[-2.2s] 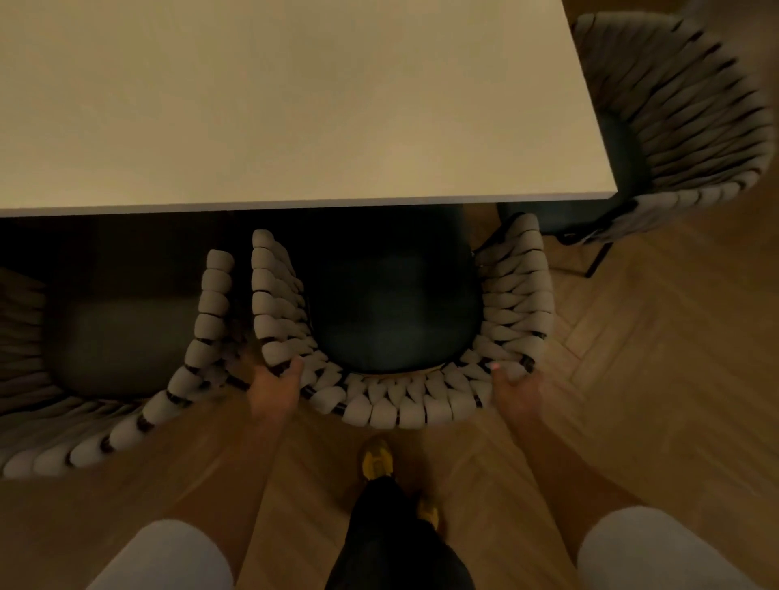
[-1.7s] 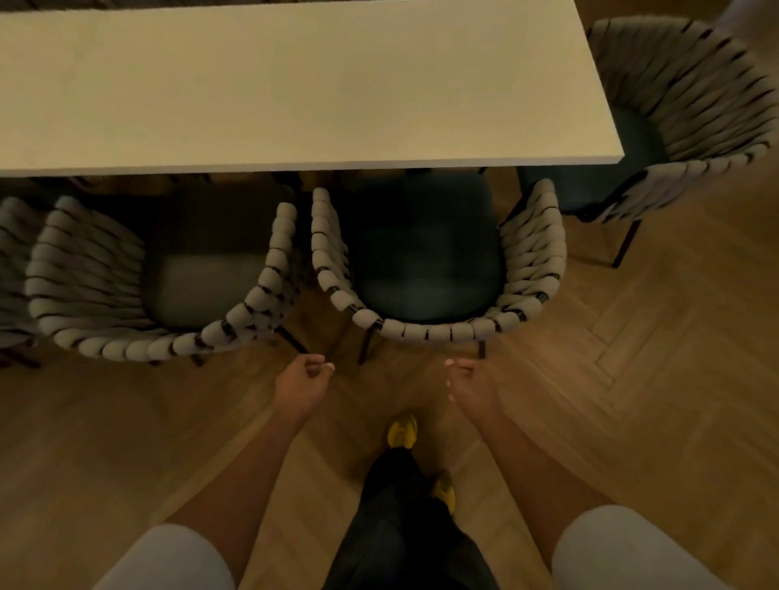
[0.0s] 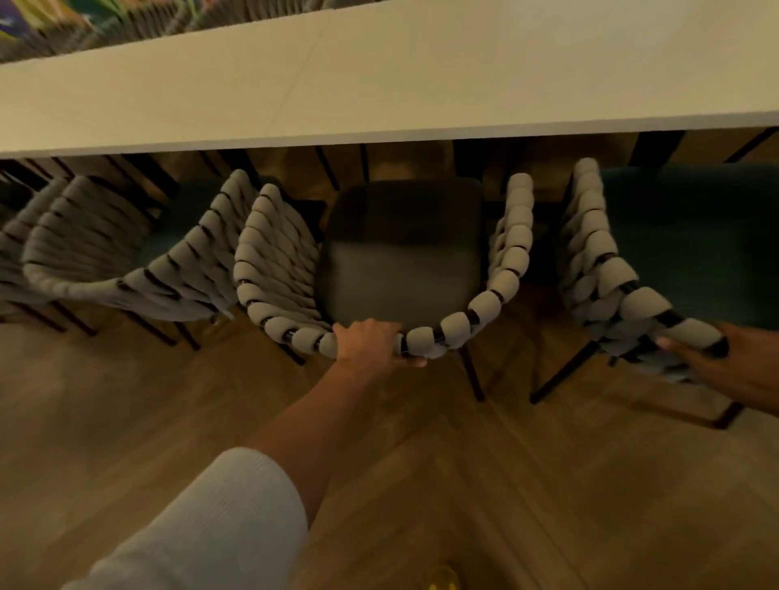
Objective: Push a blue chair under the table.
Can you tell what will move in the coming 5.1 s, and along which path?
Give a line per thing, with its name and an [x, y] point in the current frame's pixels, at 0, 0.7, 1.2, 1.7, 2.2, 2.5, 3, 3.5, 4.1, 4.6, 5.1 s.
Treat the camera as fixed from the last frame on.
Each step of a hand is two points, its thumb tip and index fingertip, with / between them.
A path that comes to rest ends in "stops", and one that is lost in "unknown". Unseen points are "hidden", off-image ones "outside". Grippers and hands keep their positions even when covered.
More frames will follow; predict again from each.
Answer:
blue-seat chair with woven back: [688, 262] [766, 284] [757, 282] [758, 285] [761, 288] [772, 284] outside outside stops
gray-seat chair with woven back: [389, 268] [367, 265] [370, 256] [383, 258] [381, 254] [378, 254] [377, 254] [376, 256] [374, 258] [388, 255] [388, 255]
left hand: [426, 360]/[397, 347] [398, 347]/[412, 325] [392, 327]/[410, 311] [396, 334]/[413, 316] [427, 342]/[405, 326] [432, 342]/[398, 332] [422, 338]/[402, 326] [423, 337]/[406, 324] [410, 336]/[405, 323] [399, 359]/[388, 305] [381, 443]/[372, 381]
right hand: [662, 351]/[708, 360] [693, 366]/[698, 360] [679, 370]/[694, 361] [694, 371]/[706, 372] [696, 376]/[707, 373] [719, 375]/[729, 375] [725, 370]/[731, 370] [722, 357]/[735, 351] [725, 365]/[737, 361] [692, 386]/[751, 342] [700, 464]/[714, 461]

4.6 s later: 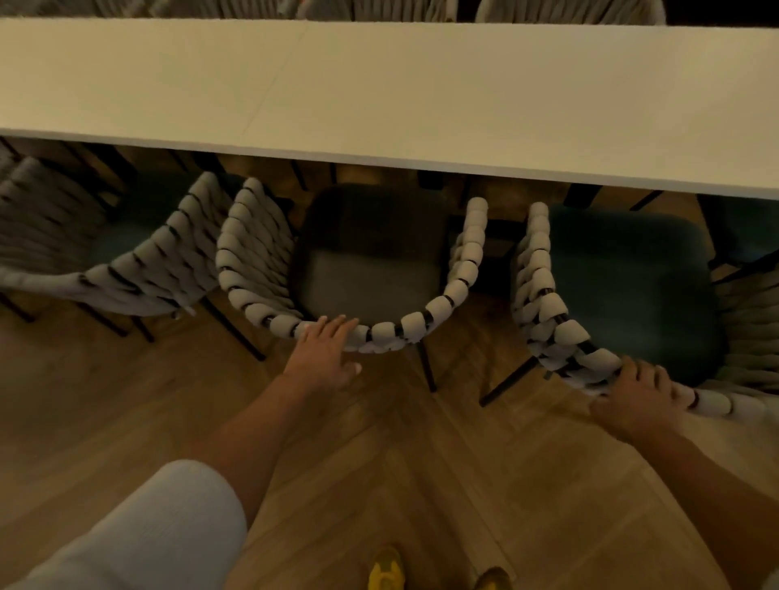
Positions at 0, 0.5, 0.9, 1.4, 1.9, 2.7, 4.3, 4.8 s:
blue-seat chair with woven back: [745, 229] [745, 229] [745, 229] [745, 229] [745, 229] [745, 229] outside outside
left hand: [362, 364]/[355, 317] [343, 434]/[339, 384] [423, 445]/[418, 397] [705, 504]/[668, 451] outside outside outside unknown
right hand: [587, 394]/[630, 362] [570, 451]/[580, 449] [657, 526]/[668, 545] outside outside outside outside outside

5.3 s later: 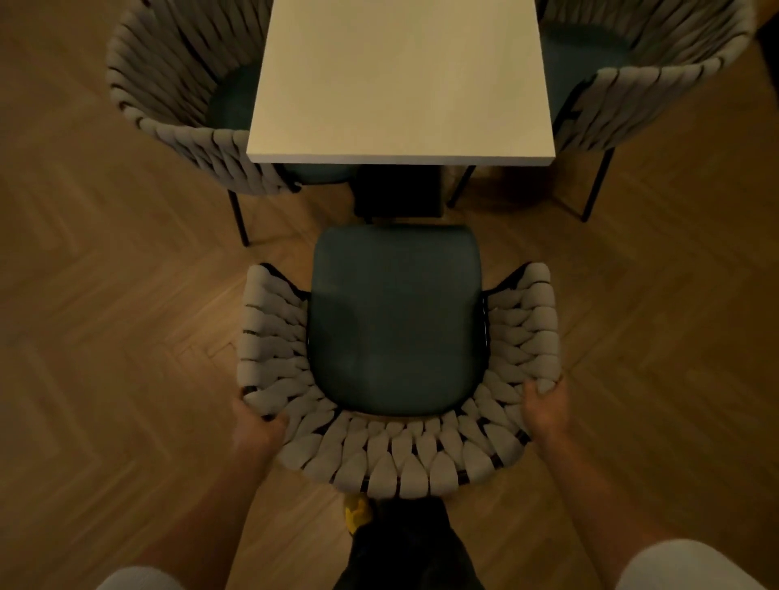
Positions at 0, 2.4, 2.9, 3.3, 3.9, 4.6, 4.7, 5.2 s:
blue-seat chair with woven back: [398, 353] [387, 299] stops
left hand: [287, 413]/[246, 396] [354, 435]/[357, 426] [535, 403]/[537, 409] [662, 364]/[661, 370] [754, 226]/[757, 230] outside outside [755, 38]/[715, 70]
right hand: [530, 380]/[541, 375] [522, 500]/[514, 497] [691, 456]/[679, 467] outside outside outside outside outside

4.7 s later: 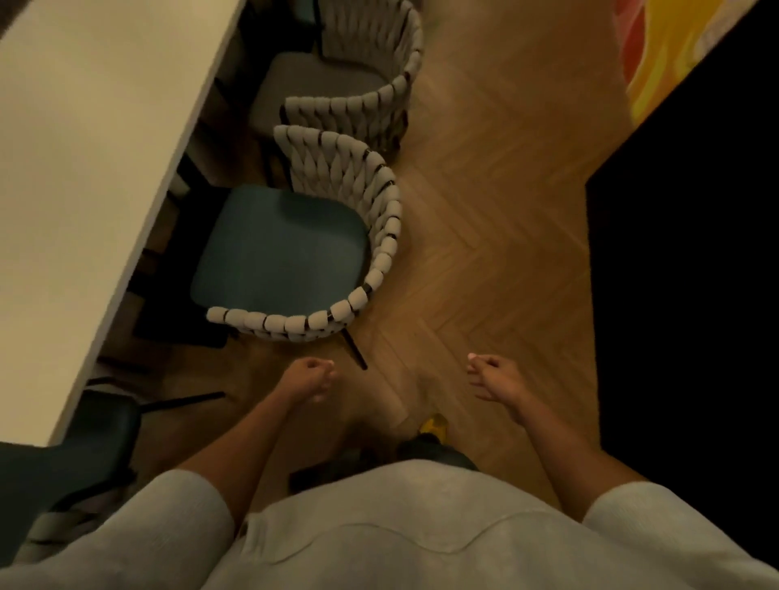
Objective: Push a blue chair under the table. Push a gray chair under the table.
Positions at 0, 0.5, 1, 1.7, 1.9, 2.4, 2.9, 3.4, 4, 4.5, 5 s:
blue-seat chair with woven back: [302, 240] [302, 240] [306, 246] [315, 255] [307, 257] [270, 269] [261, 277] [259, 279] [254, 283] stops
left hand: [330, 365]/[334, 366] [319, 323]/[298, 339] [296, 296]/[287, 319] [286, 320]/[279, 337] [274, 321]/[268, 341] [231, 331]/[224, 350] [204, 342]/[200, 362] [228, 352]/[212, 375] [290, 255]/[275, 273] [393, 158]/[396, 162] [420, 89]/[421, 97]
right hand: [469, 358]/[466, 367] [427, 240]/[431, 251] [375, 155]/[384, 152] [341, 160]/[344, 154] [329, 154]/[329, 148] [290, 169]/[290, 158] [276, 179]/[276, 166] [292, 185]/[282, 159] [337, 170]/[346, 173] [431, 105]/[433, 120] [481, 41]/[479, 51]

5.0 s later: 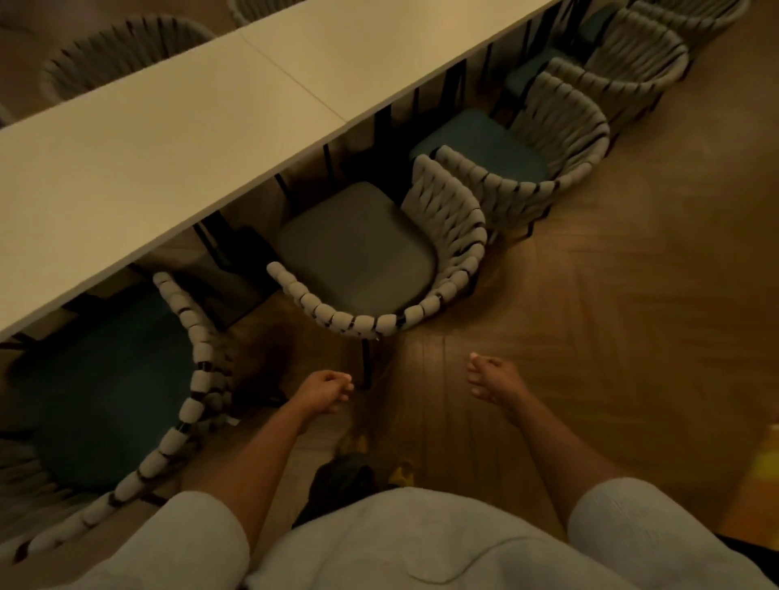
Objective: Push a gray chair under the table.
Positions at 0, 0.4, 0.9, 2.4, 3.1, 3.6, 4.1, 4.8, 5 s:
gray-seat chair with woven back: [375, 249] [375, 249] [375, 265] [323, 241] [319, 221] [314, 229] [306, 247] [309, 254] [315, 259]
left hand: [346, 376]/[350, 378] [348, 304]/[323, 316] [320, 281]/[298, 301] [231, 269]/[220, 278] [290, 292]/[281, 311] [256, 360]/[248, 362] [180, 455]/[170, 432] [192, 432]/[180, 424] [194, 444]/[188, 438]
right hand: [470, 360]/[465, 366] [481, 276]/[481, 285] [454, 200]/[470, 201] [384, 193]/[399, 187] [382, 225]/[403, 230] [342, 293]/[345, 293] [315, 317]/[319, 296] [320, 309]/[328, 302] [332, 319]/[341, 310]

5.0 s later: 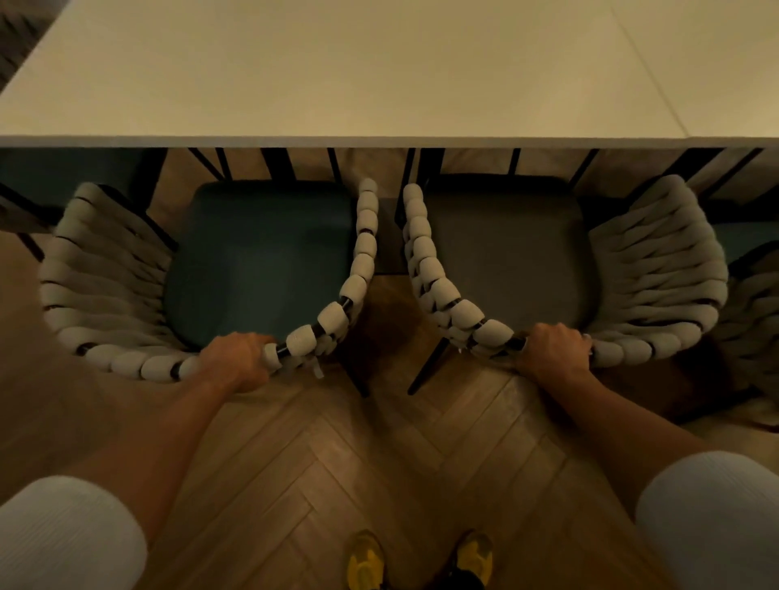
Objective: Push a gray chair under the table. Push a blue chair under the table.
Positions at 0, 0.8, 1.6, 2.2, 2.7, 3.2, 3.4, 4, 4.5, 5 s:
left hand: [274, 367]/[274, 356] [277, 363]/[279, 348] [272, 362]/[279, 346] [266, 367]/[278, 351] [271, 374]/[275, 355] [327, 430]/[323, 386] [444, 462]/[441, 434] outside outside outside
right hand: [509, 354]/[528, 353] [522, 341]/[538, 338] [524, 351]/[527, 345] [520, 355]/[527, 348] [521, 349]/[529, 346] [650, 506]/[667, 453] [741, 553]/[749, 518] outside outside outside

